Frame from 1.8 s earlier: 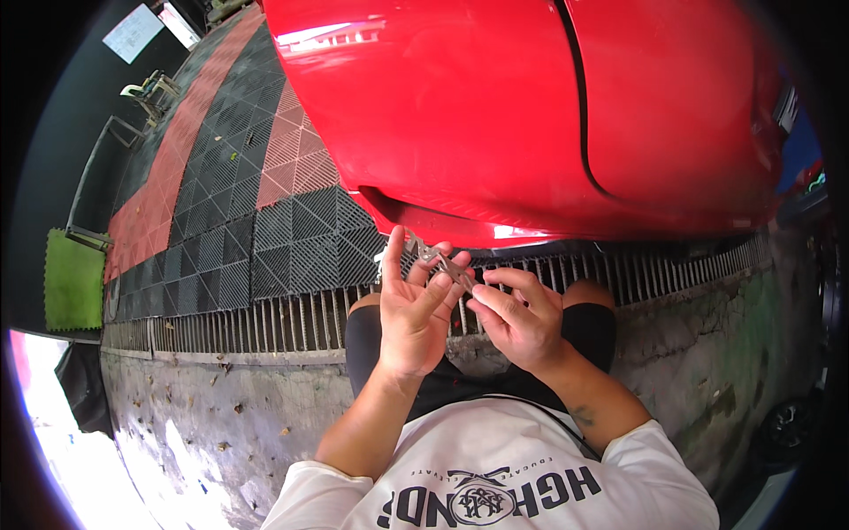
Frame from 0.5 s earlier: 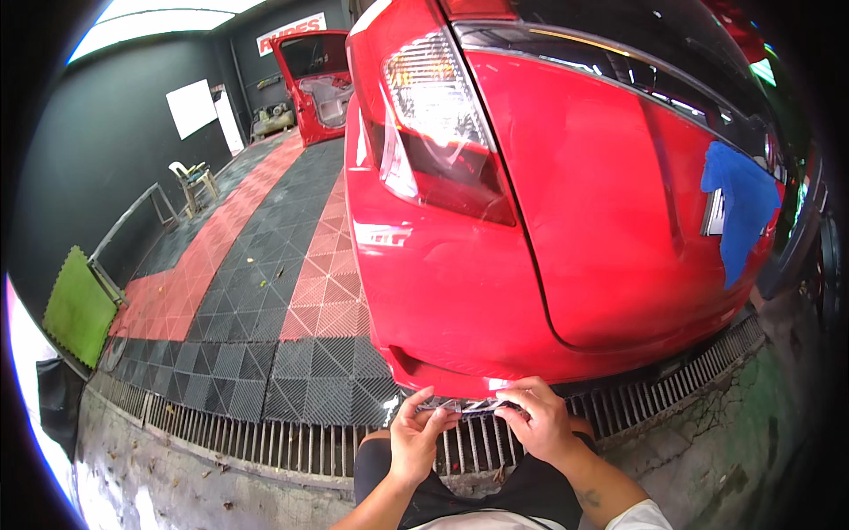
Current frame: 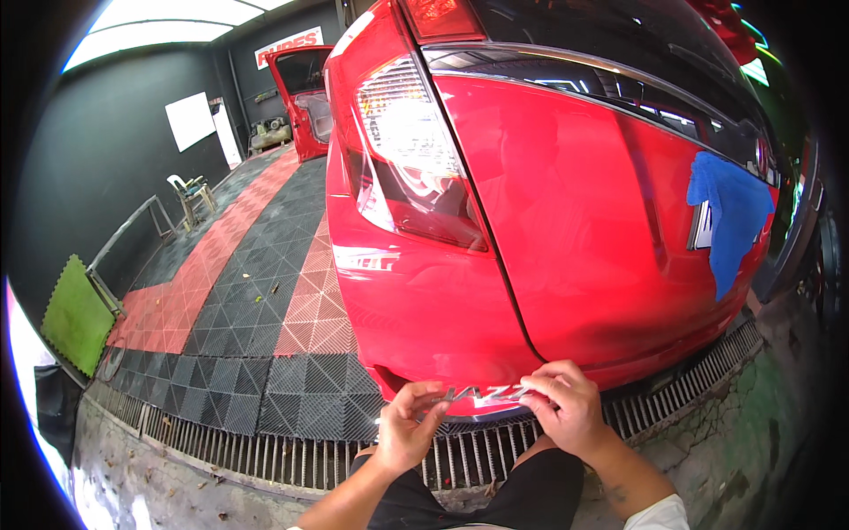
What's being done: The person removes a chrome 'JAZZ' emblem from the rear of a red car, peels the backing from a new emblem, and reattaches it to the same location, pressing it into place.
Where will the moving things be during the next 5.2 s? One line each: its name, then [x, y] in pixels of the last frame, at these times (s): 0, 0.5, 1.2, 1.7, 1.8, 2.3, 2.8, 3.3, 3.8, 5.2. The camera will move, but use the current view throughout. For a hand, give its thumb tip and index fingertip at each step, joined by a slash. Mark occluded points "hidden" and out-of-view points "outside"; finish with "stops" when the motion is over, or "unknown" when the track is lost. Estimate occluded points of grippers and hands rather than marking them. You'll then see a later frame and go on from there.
chrome JAZZ emblem: [484, 395] [551, 312] [530, 147] [532, 147] [533, 146] [536, 145] [538, 147] stops
left hand: [445, 407]/[437, 388] [479, 334]/[482, 320] [451, 168]/[448, 153] [461, 164]/[458, 149] [462, 163]/[459, 148] [460, 161]/[458, 146] [470, 163]/[468, 145] [470, 163]/[465, 146] [474, 162]/[468, 145] [448, 218]/[440, 207]
right hand: [523, 399]/[526, 380] [598, 315]/[611, 289] [591, 163]/[598, 138] [591, 168]/[596, 144] [593, 166]/[597, 143] [593, 164]/[596, 139] [596, 167]/[598, 142] stops

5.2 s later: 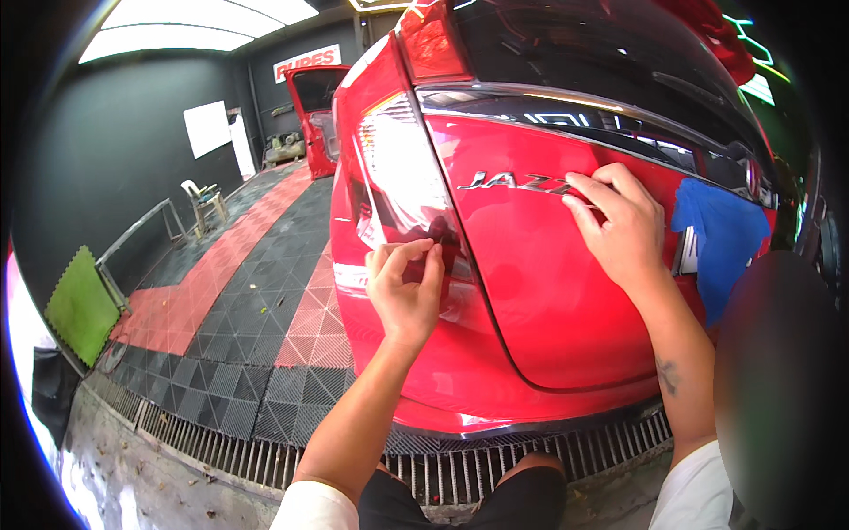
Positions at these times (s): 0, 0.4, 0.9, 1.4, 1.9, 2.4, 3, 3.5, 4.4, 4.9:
left hand: [431, 246]/[424, 237] [455, 198]/[458, 180] [452, 192]/[462, 180] [440, 191]/[444, 170] [400, 219]/[393, 208] [493, 194]/[497, 170] [491, 193]/[500, 173] [490, 192]/[501, 172] [351, 246]/[337, 233] [386, 279]/[369, 251]
right hand: [573, 202]/[574, 177] [567, 202]/[568, 180] [567, 198]/[568, 178] [568, 201]/[569, 179] [571, 202]/[571, 179] [569, 199]/[566, 180] [571, 204]/[567, 185] [570, 204]/[567, 188] [625, 299]/[638, 268] [601, 361]/[611, 341]

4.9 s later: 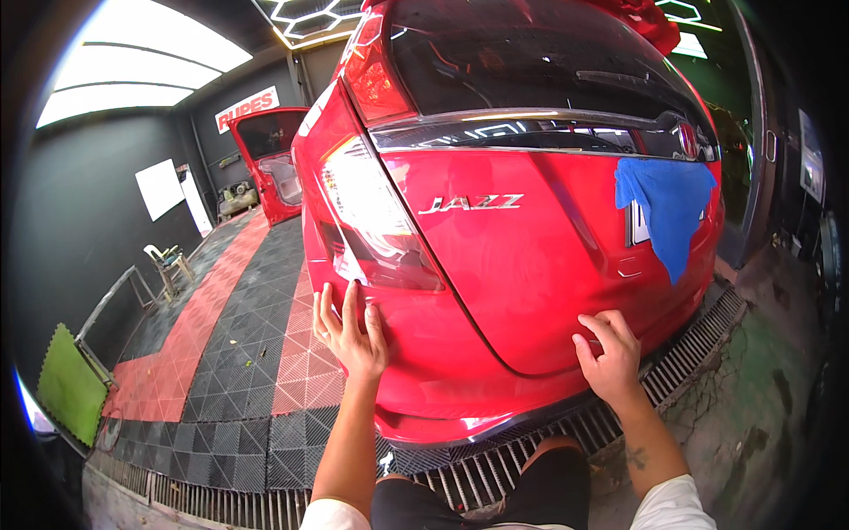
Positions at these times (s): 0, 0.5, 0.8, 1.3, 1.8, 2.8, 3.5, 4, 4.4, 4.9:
thin metal cutter blade: hidden hidden hidden hidden hidden [514, 201] [495, 420] [481, 486] [474, 489] [470, 479]
left hand: [372, 306]/[352, 284] [377, 306]/[356, 283] [379, 307]/[358, 283] [378, 307]/[356, 282] [378, 307]/[355, 283] [377, 308]/[354, 284] [474, 266]/[430, 216] [495, 250]/[440, 205] [530, 266]/[493, 205] [541, 266]/[496, 201]
right hand: [580, 337]/[585, 317] [575, 322]/[579, 306] [566, 316]/[570, 302] [550, 289]/[550, 276] [509, 231]/[510, 219] [467, 209]/[467, 198] [479, 474]/[477, 472] [472, 494]/[471, 496] [466, 492]/[466, 498] [476, 481]/[465, 478]

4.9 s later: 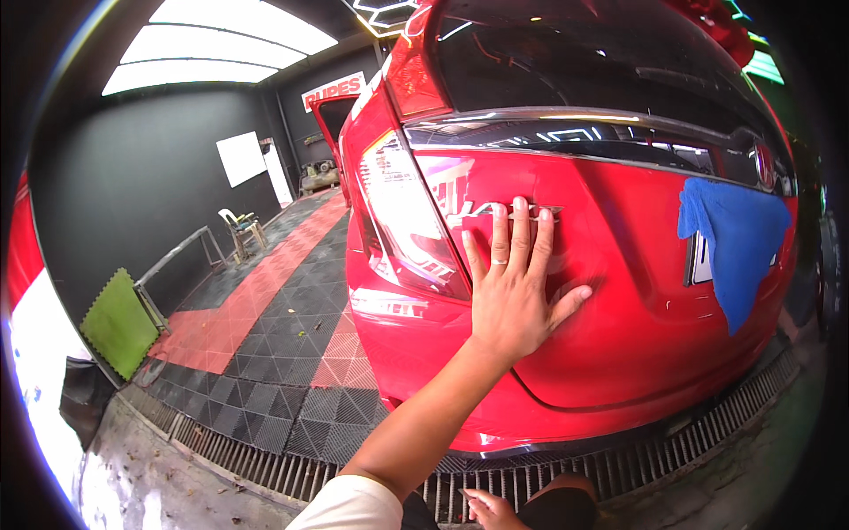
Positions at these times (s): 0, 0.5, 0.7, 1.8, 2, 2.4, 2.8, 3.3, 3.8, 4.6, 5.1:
thin metal cutter blade: [468, 494] [578, 441] [591, 434] hidden hidden hidden [563, 193] [565, 197] [568, 199] [568, 196] [566, 190]
left hand: [583, 292]/[540, 212] [488, 272]/[453, 223] [493, 269]/[460, 217] [511, 264]/[493, 212] unknown
right hand: [472, 498]/[465, 492] [576, 449]/[577, 448] [590, 439]/[591, 437] [529, 197]/[517, 188] [529, 197]/[519, 190] [526, 200]/[518, 192] [531, 201]/[522, 193] [527, 204]/[522, 198] [529, 204]/[523, 197] [527, 206]/[522, 199] [535, 198]/[520, 191]

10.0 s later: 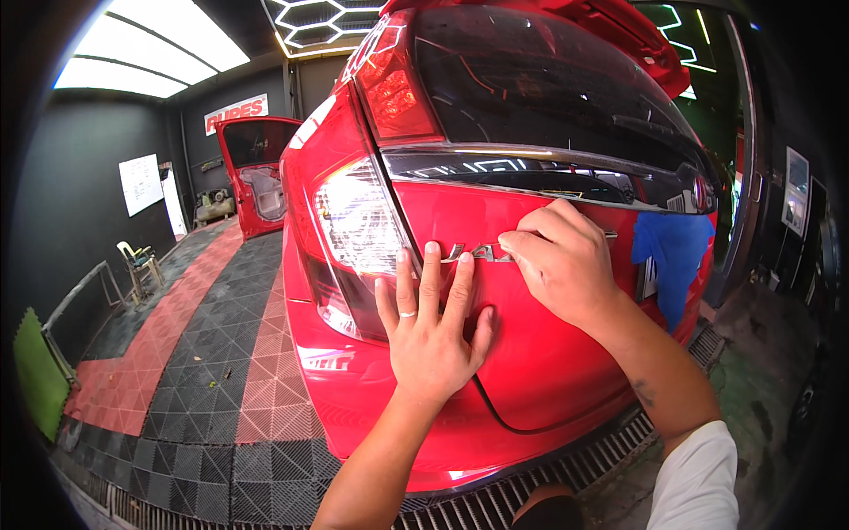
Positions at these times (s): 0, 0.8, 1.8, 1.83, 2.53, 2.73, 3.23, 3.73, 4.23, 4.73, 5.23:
thin metal cutter blade: [554, 240] [554, 237] [547, 234] [548, 234] [548, 232] [550, 226] [551, 224] [521, 397] [490, 488] outside [470, 519]
right hand: [521, 247]/[511, 240] [516, 250]/[507, 244] [521, 247]/[505, 238] [521, 246]/[506, 236] [516, 245]/[503, 237] [518, 240]/[506, 233] [522, 236]/[507, 227] [556, 424]/[558, 424] [470, 527]/[467, 525] outside/[464, 529] [469, 519]/[466, 519]

